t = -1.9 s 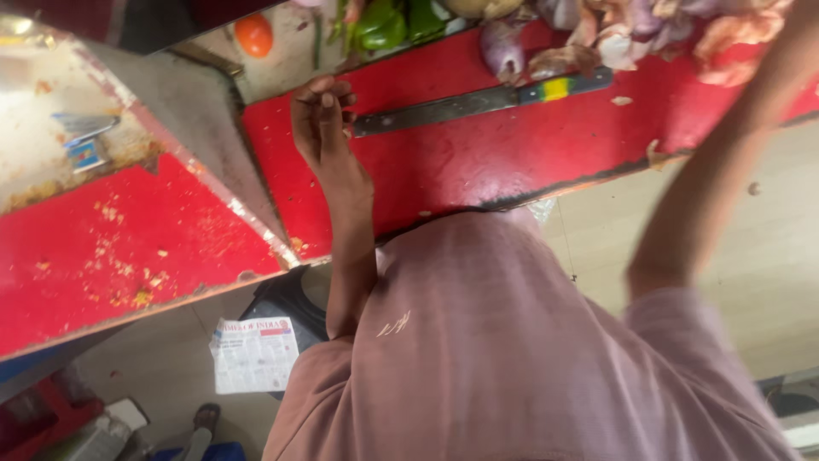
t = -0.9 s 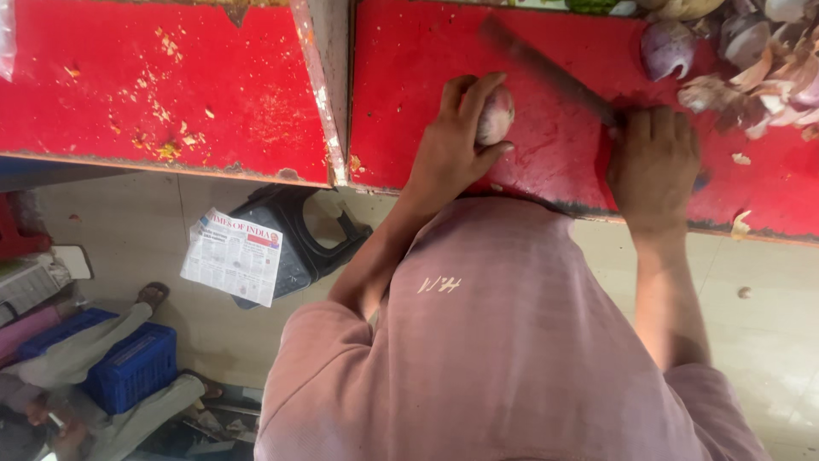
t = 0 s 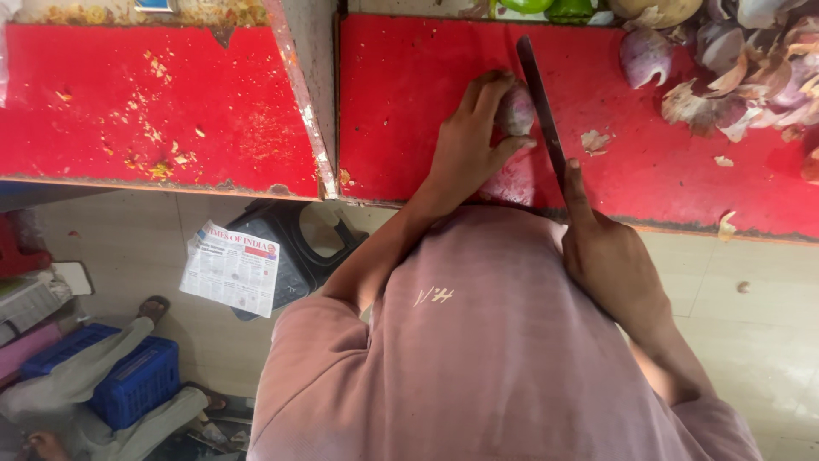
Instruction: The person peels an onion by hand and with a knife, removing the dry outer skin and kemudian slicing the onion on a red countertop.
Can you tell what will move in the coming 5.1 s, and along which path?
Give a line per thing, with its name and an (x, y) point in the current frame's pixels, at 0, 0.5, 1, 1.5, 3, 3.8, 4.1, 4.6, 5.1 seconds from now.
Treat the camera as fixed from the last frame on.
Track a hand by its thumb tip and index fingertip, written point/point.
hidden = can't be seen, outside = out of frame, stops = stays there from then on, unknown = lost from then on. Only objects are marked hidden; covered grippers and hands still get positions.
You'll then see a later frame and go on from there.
long kitchen knife: (554, 147) (552, 147) (545, 137) (645, 115) (556, 150) (614, 166) (682, 126) (545, 157) (570, 134)
pale purple onion: (514, 110) (518, 117) (520, 103) (490, 112) (527, 100) (512, 91) (510, 107) (538, 148) (496, 99)
left hand: (532, 140)/(510, 76) (532, 145)/(521, 85) (539, 129)/(517, 72) (497, 145)/(488, 77) (546, 130)/(532, 67) (526, 121)/(499, 60) (495, 128)/(505, 68) (500, 166)/(543, 117) (451, 90)/(500, 72)
right hand: (572, 225)/(580, 156) (568, 219)/(570, 149) (555, 210)/(558, 152) (640, 199)/(660, 139) (571, 226)/(572, 157) (618, 226)/(633, 173) (654, 186)/(665, 171) (534, 193)/(580, 183) (544, 181)/(593, 177)

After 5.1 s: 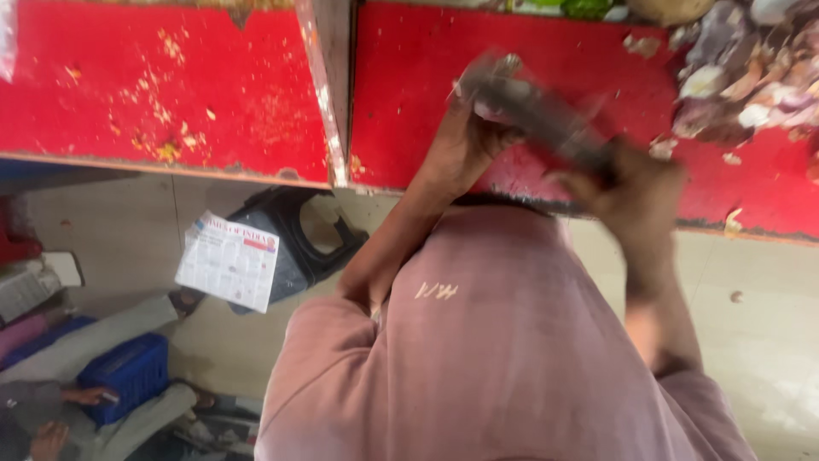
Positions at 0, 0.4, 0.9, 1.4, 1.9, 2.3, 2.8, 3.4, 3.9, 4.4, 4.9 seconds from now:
long kitchen knife: (569, 138) (543, 118) (503, 190) (539, 125) (478, 204) (549, 132) (506, 158) (543, 130) (514, 186) (550, 116) (519, 182)
pale purple onion: (499, 100) (533, 136) (497, 94) (524, 153) (514, 106) (533, 153) (525, 120) (537, 157) (513, 111) (532, 158) (511, 112)
left hand: (455, 89)/(503, 74) (495, 120)/(531, 109) (451, 86)/(497, 89) (501, 110)/(533, 101) (482, 87)/(518, 93) (525, 120)/(536, 108) (483, 79)/(526, 109) (531, 120)/(550, 125) (476, 91)/(511, 87) (519, 112)/(551, 115) (490, 83)/(519, 78)
right hand: (545, 182)/(593, 180) (529, 173)/(600, 149) (524, 191)/(553, 190) (530, 190)/(587, 155) (511, 205)/(544, 196) (548, 187)/(623, 165) (511, 184)/(563, 178) (526, 186)/(587, 169) (519, 217)/(561, 211) (535, 194)/(562, 153) (555, 188)/(560, 190)

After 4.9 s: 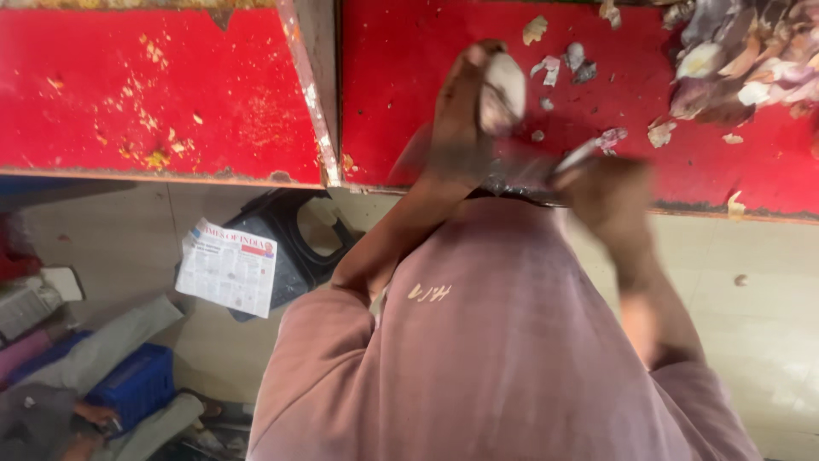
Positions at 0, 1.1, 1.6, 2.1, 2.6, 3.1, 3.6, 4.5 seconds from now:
long kitchen knife: (512, 166) (511, 195) (546, 110) (585, 168) (644, 121) (691, 82) (570, 84) (587, 76)
pale purple onion: (502, 92) (515, 90) (539, 138) (541, 113) (683, 45) hidden hidden hidden
left hand: (477, 61)/(508, 54) (479, 50)/(518, 53) (536, 94)/(546, 85) (500, 61)/(546, 63) (546, 121)/(547, 92) (489, 103)/(480, 67) (458, 94)/(455, 41) (513, 84)/(526, 53)
right hand: (550, 172)/(556, 174) (529, 204)/(574, 200) (533, 182)/(593, 157) (564, 198)/(597, 182) (704, 22)/(710, 33) (659, 107)/(695, 107) (588, 103)/(606, 96) unknown

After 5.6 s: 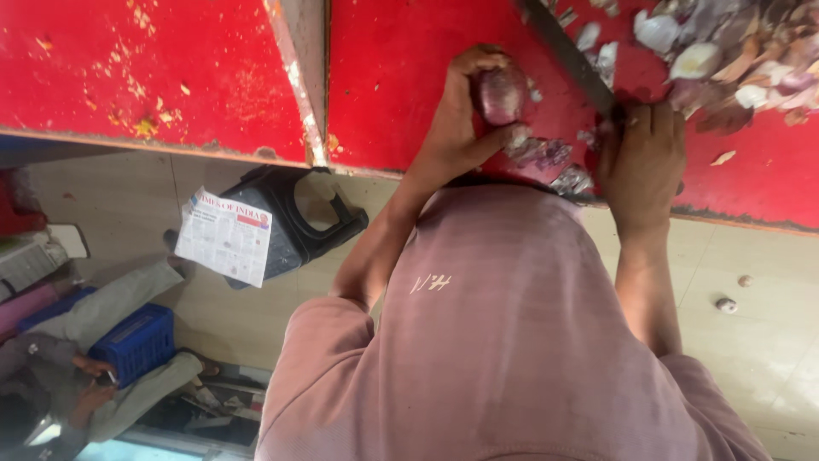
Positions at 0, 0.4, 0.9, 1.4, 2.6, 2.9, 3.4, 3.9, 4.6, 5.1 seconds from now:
long kitchen knife: (594, 87) (558, 117) (554, 120) (537, 118) (545, 119) (547, 116) (538, 107) (535, 126) (534, 112) (531, 115)
left hand: (515, 124)/(491, 52) (516, 127)/(507, 46) (518, 129)/(519, 59) (528, 126)/(516, 60) (522, 128)/(511, 69) (522, 125)/(515, 66) (529, 127)/(524, 74) (519, 113)/(495, 55) (514, 119)/(509, 66) (516, 116)/(513, 64)
right hand: (612, 125)/(626, 117) (573, 162)/(582, 158) (567, 192)/(578, 124) (557, 200)/(564, 130) (554, 182)/(565, 114) (556, 186)/(569, 115) (551, 184)/(554, 117) (545, 195)/(551, 140) (544, 189)/(551, 122) (544, 198)/(546, 133)

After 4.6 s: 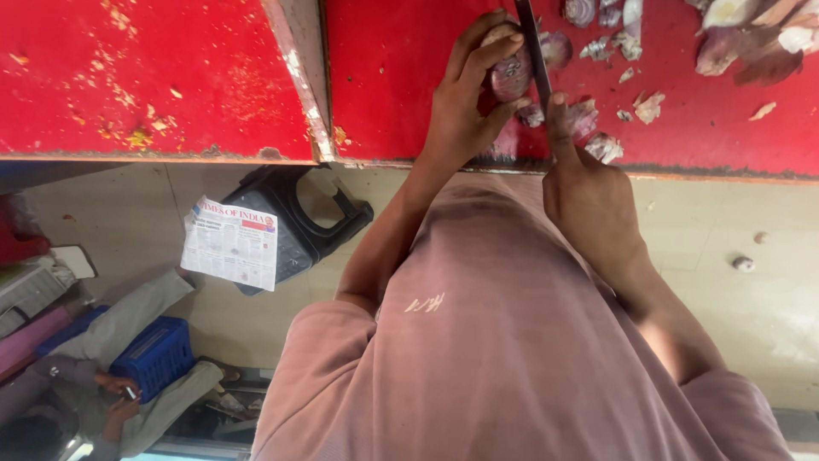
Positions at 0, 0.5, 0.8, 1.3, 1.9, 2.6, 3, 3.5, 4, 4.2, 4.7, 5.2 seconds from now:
long kitchen knife: (544, 90) (541, 93) (542, 96) (535, 93) (653, 81) (566, 90) (569, 71) (553, 78) (552, 84) (549, 66) (541, 94) (607, 65)
dark red onion: (509, 69) (514, 63) (521, 70) (504, 63) (516, 49) (521, 45) (522, 50) (516, 40) (516, 27) (520, 28) (502, 24) (493, 67)
left hand: (521, 99)/(514, 42) (524, 95)/(518, 40) (529, 93)/(525, 38) (528, 91)/(504, 35) (541, 89)/(495, 11) (538, 88)/(510, 25) (539, 89)/(510, 24) (537, 80)/(503, 19) (536, 68)/outside (536, 63)/outside (520, 61)/outside (502, 99)/(466, 21)
right hand: (560, 171)/(563, 99) (560, 181)/(558, 111) (549, 171)/(554, 111) (547, 165)/(546, 98) (641, 143)/(678, 67) (585, 172)/(588, 95) (585, 152)/(590, 66) (569, 169)/(570, 90) (567, 177)/(567, 104) (557, 152)/(560, 83) (553, 160)/(556, 97) (608, 112)/(619, 95)

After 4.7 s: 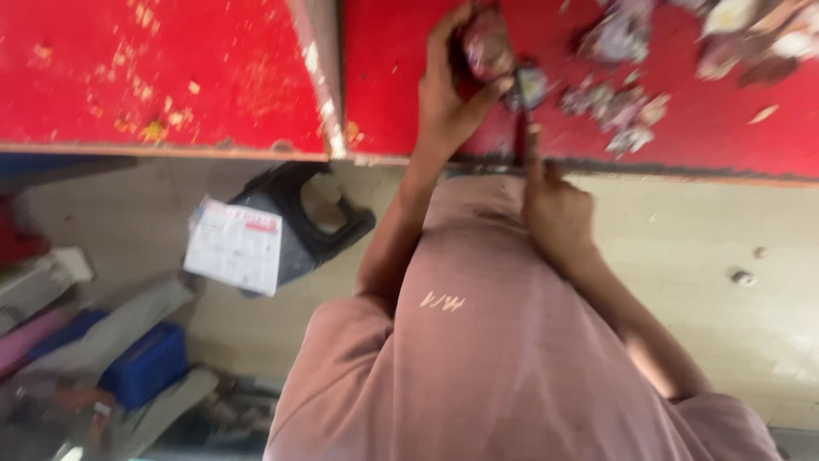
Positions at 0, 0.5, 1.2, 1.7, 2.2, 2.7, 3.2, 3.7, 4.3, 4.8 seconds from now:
long kitchen knife: (525, 113) (586, 87) (534, 173) (482, 258) (538, 106) (509, 120) (592, 79) (514, 109) (619, 64) (530, 111)
dark red onion: (488, 46) (478, 85) (526, 165) (487, 66) (516, 133) (530, 115) (508, 106) (522, 109) (513, 100) (529, 131)
left hand: (505, 81)/(458, 14) (487, 116)/(454, 42) (496, 245)/(533, 118) (472, 90)/(472, 42) (471, 162)/(500, 72) (484, 132)/(514, 79) (457, 116)/(497, 75) (491, 166)/(504, 79) (470, 130)/(482, 61) (529, 182)/(519, 100)
right hand: (537, 176)/(539, 116) (588, 131)/(598, 115) (534, 223)/(604, 175) (510, 240)/(554, 229) (529, 185)/(611, 140) (525, 157)/(584, 156) (560, 156)/(629, 133) (519, 151)/(560, 149) (569, 135)/(644, 112) (545, 158)/(582, 150)

